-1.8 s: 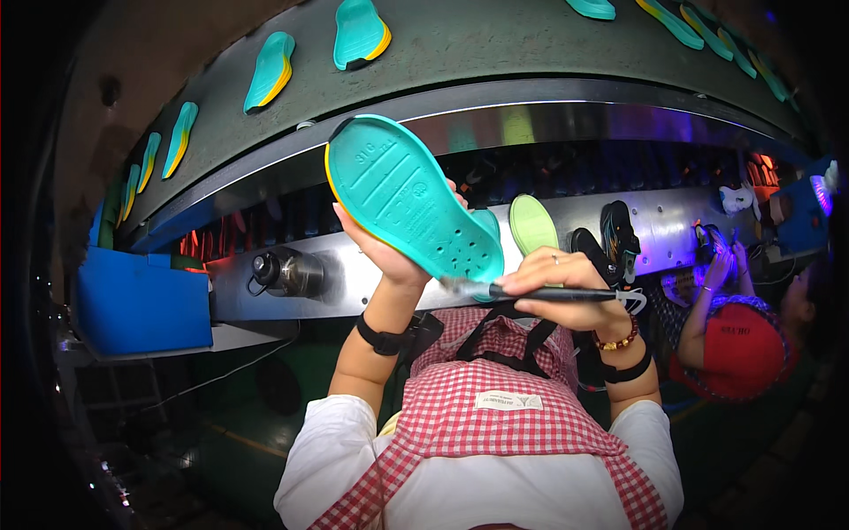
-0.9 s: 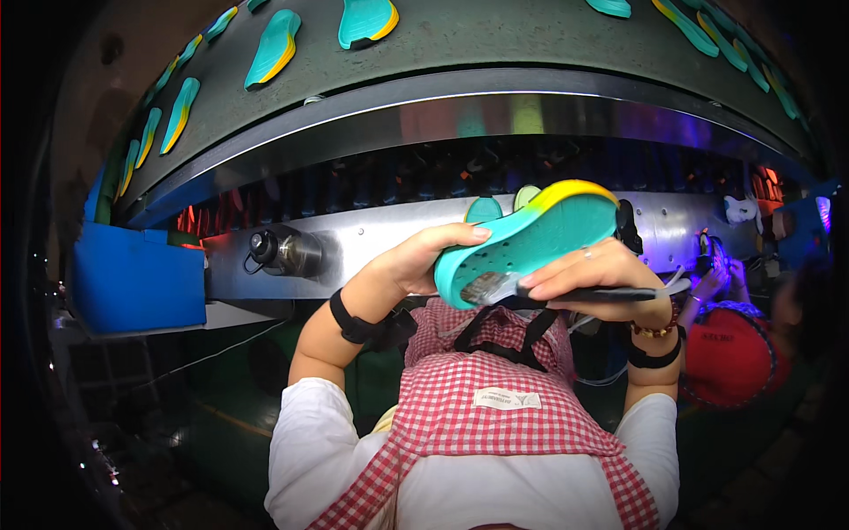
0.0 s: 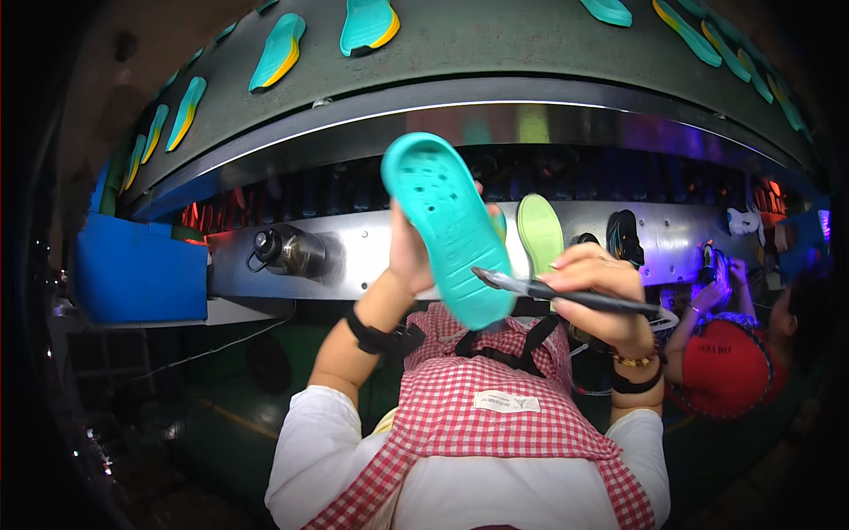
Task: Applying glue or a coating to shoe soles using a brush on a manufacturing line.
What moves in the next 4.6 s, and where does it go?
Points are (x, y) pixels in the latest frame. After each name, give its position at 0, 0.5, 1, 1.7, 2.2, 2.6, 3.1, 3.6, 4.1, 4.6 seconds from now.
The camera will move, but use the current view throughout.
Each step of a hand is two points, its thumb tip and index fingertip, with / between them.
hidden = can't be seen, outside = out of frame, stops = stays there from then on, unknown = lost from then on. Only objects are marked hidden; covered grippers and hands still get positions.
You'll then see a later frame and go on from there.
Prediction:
teal and yellow shoe sole: (451, 228) (455, 225) (442, 203) (471, 158) (489, 164) (527, 240) (509, 250) (514, 231) (509, 218) (490, 223)
black glue brush with tube: (564, 294) (548, 300) (540, 314) (526, 289) (539, 318) (554, 296) (586, 295) (544, 258) (529, 237) (553, 235)
left hand: (397, 188)/(469, 184) (391, 192)/(468, 177) (373, 181)/(457, 152) (407, 185)/(473, 162) (417, 176)/(485, 168) (490, 218)/(517, 228) (482, 232)/(503, 236) (488, 225)/(509, 224) (485, 229)/(499, 215) (463, 221)/(485, 210)
right hand: (556, 308)/(553, 287) (529, 309)/(524, 293) (533, 322)/(524, 306) (526, 296)/(517, 279) (530, 322)/(522, 308) (551, 315)/(536, 308) (578, 304)/(559, 296) (527, 266)/(519, 259) (507, 242)/(503, 243) (541, 233)/(536, 229)

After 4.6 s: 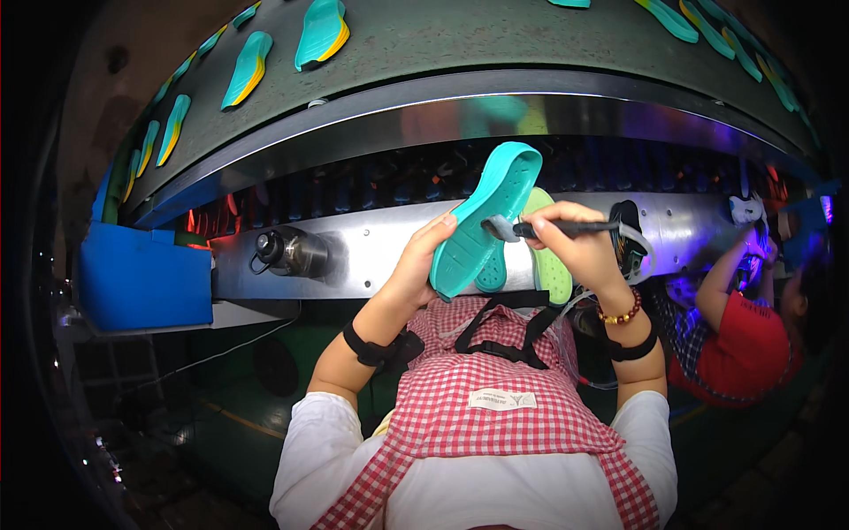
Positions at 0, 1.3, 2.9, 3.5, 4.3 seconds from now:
teal and yellow shoe sole: (484, 219) (509, 228) (488, 225) (489, 233) (470, 229)
black glue brush with tube: (548, 229) (546, 254) (536, 257) (539, 252) (521, 275)
left hand: (456, 218)/(479, 205) (471, 234)/(499, 223) (442, 227)/(482, 222) (445, 244)/(476, 231) (425, 228)/(467, 223)
right hand: (535, 227)/(530, 224) (543, 234)/(529, 247) (531, 270)/(525, 253) (525, 263)/(518, 245) (533, 293)/(519, 283)

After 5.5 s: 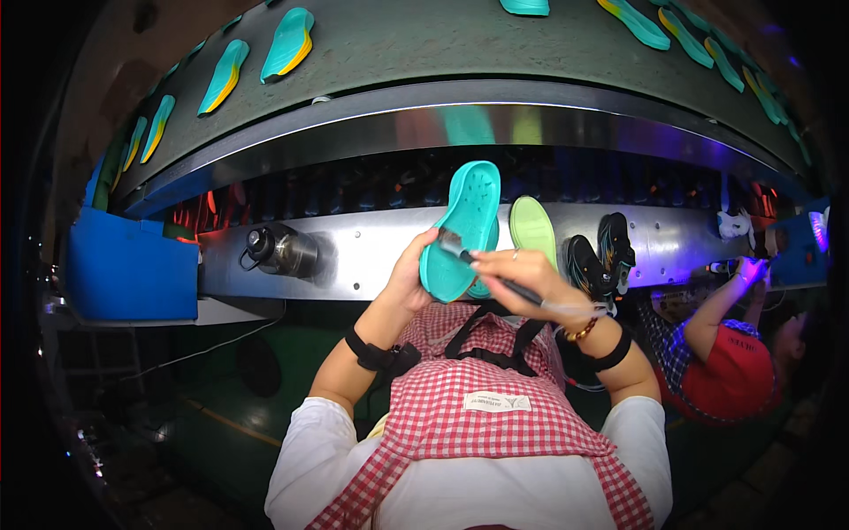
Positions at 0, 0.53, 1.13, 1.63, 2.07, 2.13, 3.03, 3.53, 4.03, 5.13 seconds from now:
teal and yellow shoe sole: (462, 228) (466, 231) (464, 226) (471, 242) (476, 256) (477, 233) (352, 27) stops
teal and yellow shoe sole: (525, 7) (525, 7) (525, 7) (525, 7) (525, 7) (525, 7) (500, 61) (486, 92) (479, 258) (494, 245)
black glue brush with tube: (494, 274) (549, 216) (514, 287) (539, 260) (587, 242) (609, 239) (613, 279) (609, 257) (591, 256) (533, 274)
left hand: (434, 229)/(463, 231) (422, 230)/(464, 227) (418, 225)/(458, 221) unknown
right hand: (493, 281)/(482, 270) (554, 221)/(545, 205) (535, 277)/(519, 270) (575, 252)/(554, 248) (630, 255)/(605, 234) (648, 261)/(623, 234) (621, 294)/(623, 273) (621, 270)/(619, 249) (598, 261)/(594, 242) (522, 283)/(516, 264)

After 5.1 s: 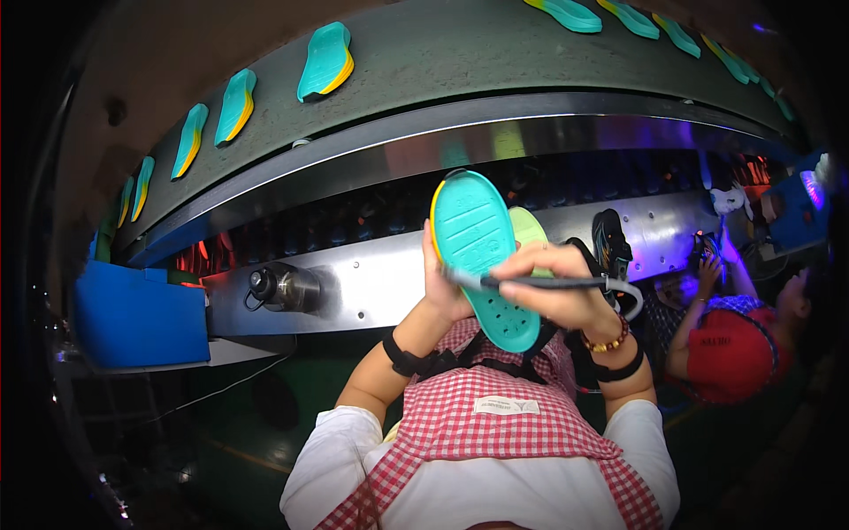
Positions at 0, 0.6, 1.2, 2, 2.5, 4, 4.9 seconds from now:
teal and yellow shoe sole: (483, 258) (417, 231) (470, 196) (506, 264) (480, 254) (421, 210) (462, 168)
black glue brush with tube: (524, 281) (540, 322) (535, 283) (568, 320) (561, 322) (537, 314) (532, 278)
left hand: (424, 222)/(493, 210) (339, 227)/(423, 177) (411, 235)/(475, 206) (468, 246)/(499, 262) (418, 232)/(467, 240) (344, 202)/(426, 157) (409, 204)/(451, 172)
right hand: (515, 290)/(506, 274) (528, 328)/(521, 313) (538, 295)/(529, 277) (561, 329)/(548, 321) (557, 333)/(548, 321) (533, 327)/(524, 310) (533, 280)/(526, 261)

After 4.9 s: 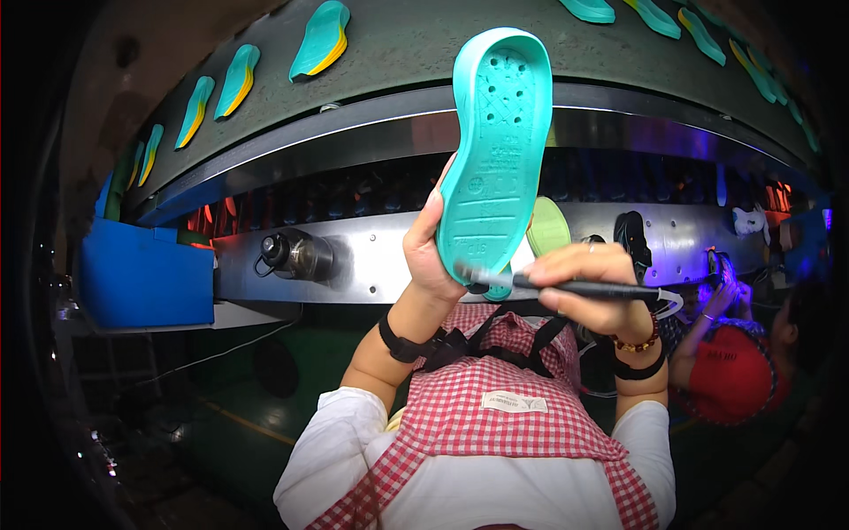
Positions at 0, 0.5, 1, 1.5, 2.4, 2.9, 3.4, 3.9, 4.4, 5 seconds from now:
teal and yellow shoe sole: (495, 159) (550, 232) (532, 257) (511, 235) (524, 239) (513, 237) (520, 225) (529, 230) (538, 235) (537, 237)
black glue brush with tube: (554, 284) (556, 311) (583, 299) (582, 294) (560, 288) (550, 283) (544, 294) (563, 275) (567, 268) (562, 267)
left hand: (433, 189)/(479, 158) (502, 209)/(539, 210) (504, 237)/(527, 238) (473, 218)/(506, 215) (483, 231)/(518, 235) (470, 228)/(510, 230) (465, 218)/(509, 214) (487, 227)/(521, 219) (498, 239)/(520, 223) (498, 242)/(520, 228)
right hand: (555, 285)/(550, 265) (557, 326)/(544, 318) (585, 314)/(571, 302) (585, 311)/(569, 293) (563, 293)/(560, 282) (568, 303)/(552, 291) (557, 311)/(538, 306) (561, 280)/(550, 271) (560, 258)/(551, 263) (552, 254)/(549, 264)

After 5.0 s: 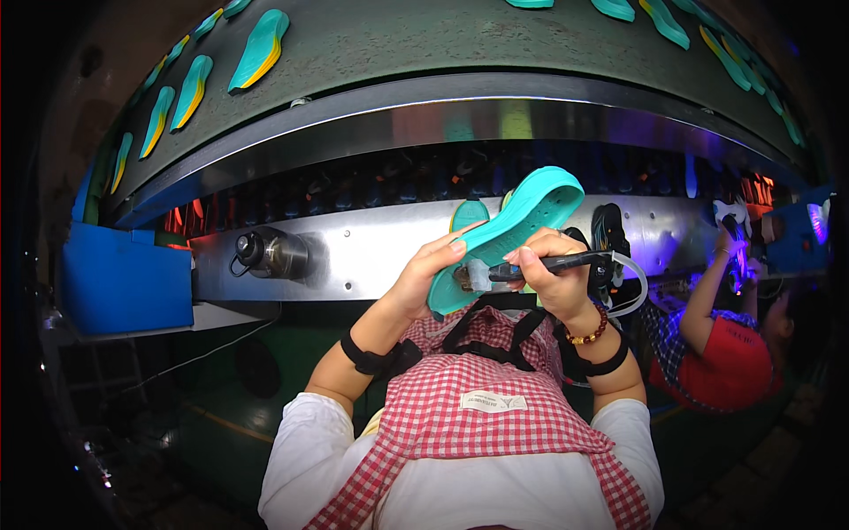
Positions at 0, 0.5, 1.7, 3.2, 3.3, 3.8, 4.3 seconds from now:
teal and yellow shoe sole: (504, 236) (482, 224) (468, 240) (472, 226) (465, 223) (464, 221) (461, 228)
black glue brush with tube: (531, 268) (543, 237) (526, 221) (545, 203) (527, 223) (526, 256) (524, 268)
left hand: (462, 242)/(487, 226) (447, 235)/(471, 213) (443, 234)/(472, 229) (439, 225)/(471, 219) (436, 222)/(464, 216) (427, 220)/(462, 216) (433, 223)/(466, 222)
right hand: (519, 255)/(516, 264) (535, 223)/(535, 232) (522, 232)/(515, 221) (539, 203)/(538, 191) (517, 224)/(515, 214) (531, 254)/(517, 244) (529, 280)/(516, 263)

